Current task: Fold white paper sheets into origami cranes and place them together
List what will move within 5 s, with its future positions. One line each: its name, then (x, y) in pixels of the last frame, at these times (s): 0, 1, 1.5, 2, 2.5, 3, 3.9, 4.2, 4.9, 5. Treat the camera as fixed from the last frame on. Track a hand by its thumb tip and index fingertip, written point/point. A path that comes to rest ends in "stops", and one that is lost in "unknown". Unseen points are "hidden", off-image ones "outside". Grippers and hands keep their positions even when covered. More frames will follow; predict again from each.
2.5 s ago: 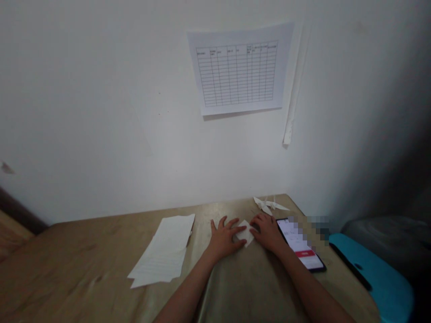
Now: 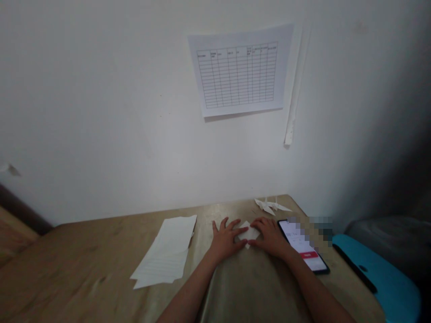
left hand: (247, 243)/(248, 229) (247, 243)/(248, 229) (247, 243)/(248, 229) (247, 243)/(248, 229) (247, 243)/(248, 229) (245, 241)/(244, 228) (235, 239)/(239, 232) (237, 236)/(238, 235) stops
right hand: (250, 244)/(250, 228) (256, 227)/(252, 226) (256, 228)/(251, 226) (254, 234)/(251, 227) (251, 247)/(250, 227) (251, 240)/(250, 226) stops

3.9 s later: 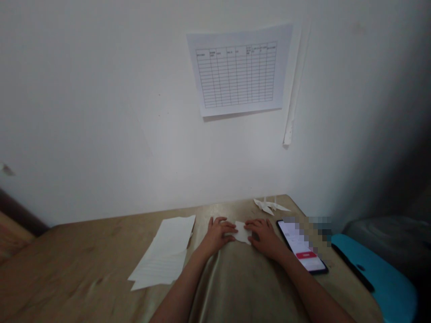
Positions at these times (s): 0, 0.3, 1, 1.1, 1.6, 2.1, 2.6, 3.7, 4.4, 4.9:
left hand: (234, 239)/(238, 232) (236, 236)/(237, 235) (235, 234)/(236, 233) (235, 233)/(237, 232) (237, 231)/(237, 230) (237, 231)/(237, 231) (237, 231)/(237, 232) (237, 230)/(237, 231) (240, 233)/(240, 232) (238, 233)/(239, 231)

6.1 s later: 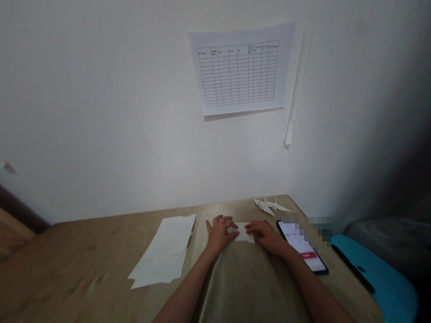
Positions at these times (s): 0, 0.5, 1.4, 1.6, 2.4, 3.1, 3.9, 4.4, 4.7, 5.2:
left hand: (237, 233)/(237, 229) (239, 230)/(238, 229) (239, 230)/(238, 229) (238, 229)/(238, 229) (239, 231)/(239, 225) (245, 237)/(238, 225) (232, 230)/(235, 224) (245, 237)/(239, 224) (244, 235)/(238, 222) (233, 230)/(233, 220)
right hand: (261, 240)/(248, 234) (252, 242)/(247, 235) stops

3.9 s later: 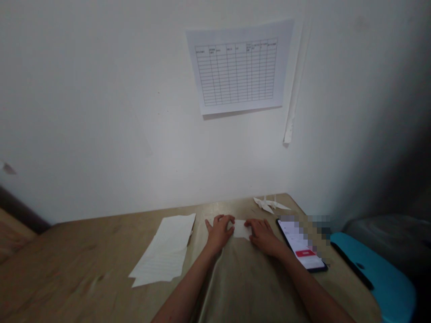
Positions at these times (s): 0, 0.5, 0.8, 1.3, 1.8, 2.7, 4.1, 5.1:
small folded white paper: (241, 229) (242, 229) (241, 228) (241, 228) (242, 229) (244, 234) (247, 220) (246, 230)
left hand: (231, 229)/(235, 223) (245, 236)/(239, 223) (243, 233)/(237, 221) (233, 229)/(232, 219) (233, 230)/(236, 220) (235, 234)/(238, 223) (232, 224)/(230, 215) (239, 236)/(245, 227)
right hand: (254, 239)/(245, 227) (253, 238)/(245, 227) (254, 238)/(246, 227) (254, 238)/(246, 227) (253, 238)/(245, 226) (252, 233)/(245, 224) (256, 224)/(254, 224) (259, 229)/(248, 229)

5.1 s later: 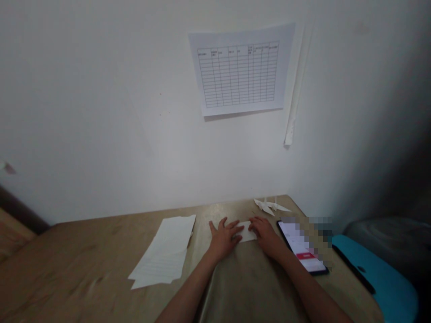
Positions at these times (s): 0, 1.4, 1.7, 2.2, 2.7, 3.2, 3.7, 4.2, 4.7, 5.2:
left hand: (240, 238)/(245, 228) (243, 243)/(245, 231) (243, 250)/(246, 232) (243, 248)/(243, 238) (247, 247)/(244, 240) (245, 252)/(243, 239) (245, 251)/(246, 242) (245, 250)/(248, 238) (244, 252)/(247, 237) (247, 250)/(246, 232)
right hand: (259, 231)/(249, 231) (253, 232)/(249, 232) (252, 230)/(250, 231) (251, 229)/(250, 229) (251, 228)/(250, 230) (251, 228)/(250, 230) (252, 228)/(250, 230) (251, 228)/(249, 230) (253, 229)/(248, 231) (250, 239)/(247, 225)

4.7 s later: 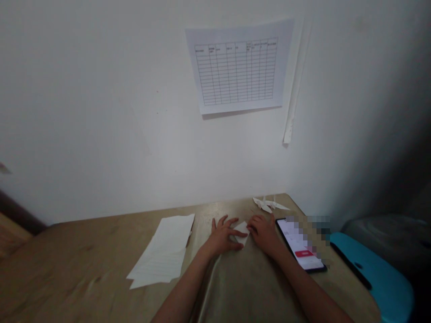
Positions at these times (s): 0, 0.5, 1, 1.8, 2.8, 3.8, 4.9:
right hand: (252, 228)/(247, 229) (249, 238)/(246, 224) (249, 234)/(248, 225) (250, 229)/(249, 225) (252, 223)/(250, 224) (248, 241)/(249, 225) (250, 233)/(249, 225)

